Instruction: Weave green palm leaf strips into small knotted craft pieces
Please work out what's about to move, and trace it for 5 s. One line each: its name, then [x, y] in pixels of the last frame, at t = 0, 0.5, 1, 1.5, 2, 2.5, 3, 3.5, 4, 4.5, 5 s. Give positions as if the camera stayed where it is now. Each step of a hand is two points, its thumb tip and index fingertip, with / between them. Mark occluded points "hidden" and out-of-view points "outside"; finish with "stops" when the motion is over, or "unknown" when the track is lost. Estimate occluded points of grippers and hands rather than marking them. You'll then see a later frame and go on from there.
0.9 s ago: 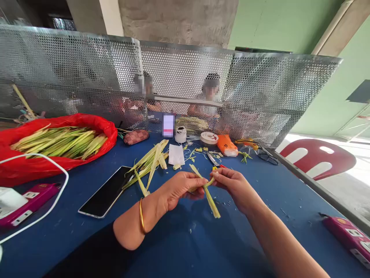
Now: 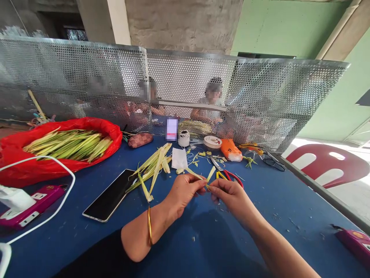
knotted palm leaf cross: [206, 185] [200, 177] [212, 177] [209, 177] [206, 180] [203, 180] [202, 174] [203, 179] [210, 193] [209, 192] [194, 185]
left hand: [208, 180]/[207, 181] [201, 173]/[201, 175] [204, 170]/[202, 170] [199, 168]/[199, 174] [212, 180]/[209, 179] [206, 176]/[207, 178] [209, 178]/[208, 174] [210, 182]/[209, 177] [211, 196]/[215, 191] [216, 189]/[214, 197] [195, 184]/[195, 182]
right hand: [208, 185]/[210, 194] [211, 186]/[207, 180] [216, 178]/[216, 183] [217, 179]/[215, 184] [212, 184]/[208, 187] [215, 180]/[211, 181] [204, 189]/[204, 195] [202, 191]/[204, 202] [214, 178]/[214, 188] [209, 179]/[210, 190] [204, 185]/[193, 192]

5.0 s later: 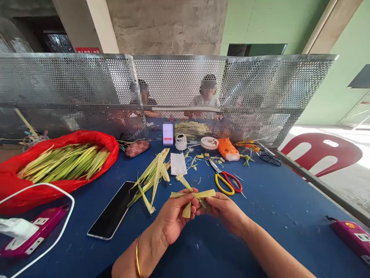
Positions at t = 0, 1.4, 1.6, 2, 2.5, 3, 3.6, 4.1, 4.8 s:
wide pale palm leaf strip: hidden hidden [167, 157] [161, 157] [154, 167] [192, 139] [192, 156] [204, 154] [192, 199]
right hand: [203, 196]/[193, 202] [217, 184]/[215, 179] [203, 171]/[200, 166] [179, 180]/[177, 186] [189, 165]/[188, 166] [199, 133]/[201, 138] [201, 154]/[204, 155] [211, 153]/[215, 154] [195, 185]/[198, 187]

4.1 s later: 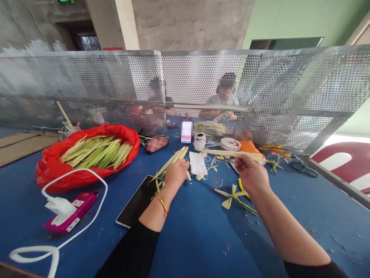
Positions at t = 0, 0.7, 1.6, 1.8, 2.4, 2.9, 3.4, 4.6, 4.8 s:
wide pale palm leaf strip: [231, 154] [219, 200] [247, 214] [256, 218] [251, 214] [231, 215] [193, 192] [200, 195] [199, 204]
long yellow-green palm leaf strip: hidden hidden [174, 163] [178, 159] [176, 159] [174, 159] [173, 154] [175, 154] [172, 158]
right hand: [240, 153]/[243, 154] [225, 185]/[226, 188] unknown

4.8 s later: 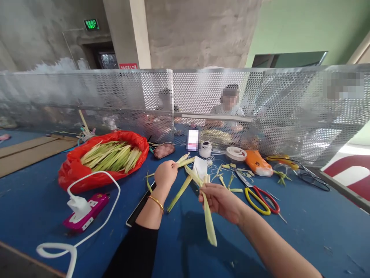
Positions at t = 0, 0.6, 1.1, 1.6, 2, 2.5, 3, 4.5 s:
wide pale palm leaf strip: [207, 210] [248, 200] [253, 193] [241, 212] [243, 217] [228, 219] [223, 210] [224, 203]
yellow-handled scissors: [250, 192] [250, 192] [250, 192] [250, 192] [250, 192] [253, 189] [257, 189] [259, 202]
left hand: [177, 165]/[178, 168] [253, 213]/[248, 214] [237, 201]/[239, 206] [246, 202]/[239, 201] [253, 209]/[244, 214] [245, 205]/[241, 209] [240, 197]/[236, 203] [232, 186]/[226, 188]
right hand: [200, 187]/[201, 193] [261, 189]/[259, 195] [251, 192]/[246, 195] [238, 211]/[243, 218] [249, 196]/[244, 201] [257, 193]/[254, 192] [263, 197]/[263, 188] [260, 202]/[258, 197]

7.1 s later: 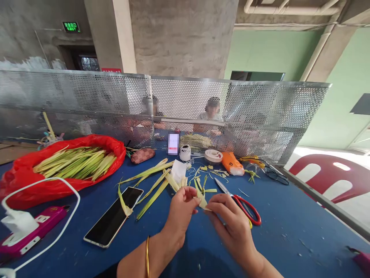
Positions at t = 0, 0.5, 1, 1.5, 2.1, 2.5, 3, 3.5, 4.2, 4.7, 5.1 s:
wide pale palm leaf strip: [202, 200] [213, 216] [206, 221] [210, 219] [220, 199] [217, 197] [221, 194] [202, 185] [199, 186] [203, 183] [203, 186]
left hand: [201, 198]/[197, 191] [218, 209]/[210, 209] [221, 210]/[206, 209] [218, 212]/[213, 211] [215, 209]/[201, 206] [212, 205]/[204, 206] [209, 193]/[214, 207] [211, 199]/[207, 199] [209, 200]/[205, 198] [208, 197]/[207, 198] [209, 200]/[209, 201]
right hand: [210, 209]/[205, 211] [210, 200]/[212, 207] [211, 199]/[215, 206] [218, 193]/[221, 199] [231, 184]/[233, 188] [231, 184]/[232, 187] [231, 198]/[222, 198] [214, 204]/[206, 207] [209, 200]/[211, 205] stops

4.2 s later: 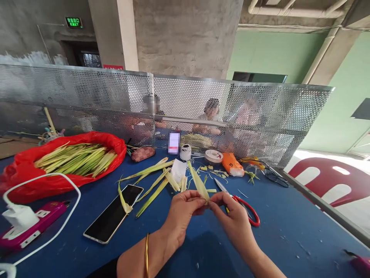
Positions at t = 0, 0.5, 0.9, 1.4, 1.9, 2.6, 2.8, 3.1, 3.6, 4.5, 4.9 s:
wide pale palm leaf strip: [199, 185] [203, 182] [203, 185] [201, 184] [208, 186] [212, 216] [207, 215] [202, 212] [220, 204] [191, 197] [208, 203]
right hand: [209, 199]/[210, 204] [209, 200]/[210, 205] [209, 199]/[211, 207] [212, 201]/[209, 206] [211, 201]/[211, 205] [210, 200]/[215, 197] [212, 202]/[211, 206] [210, 201]/[208, 206] [214, 199]/[213, 204] [208, 202]/[205, 206] [210, 200]/[209, 205]

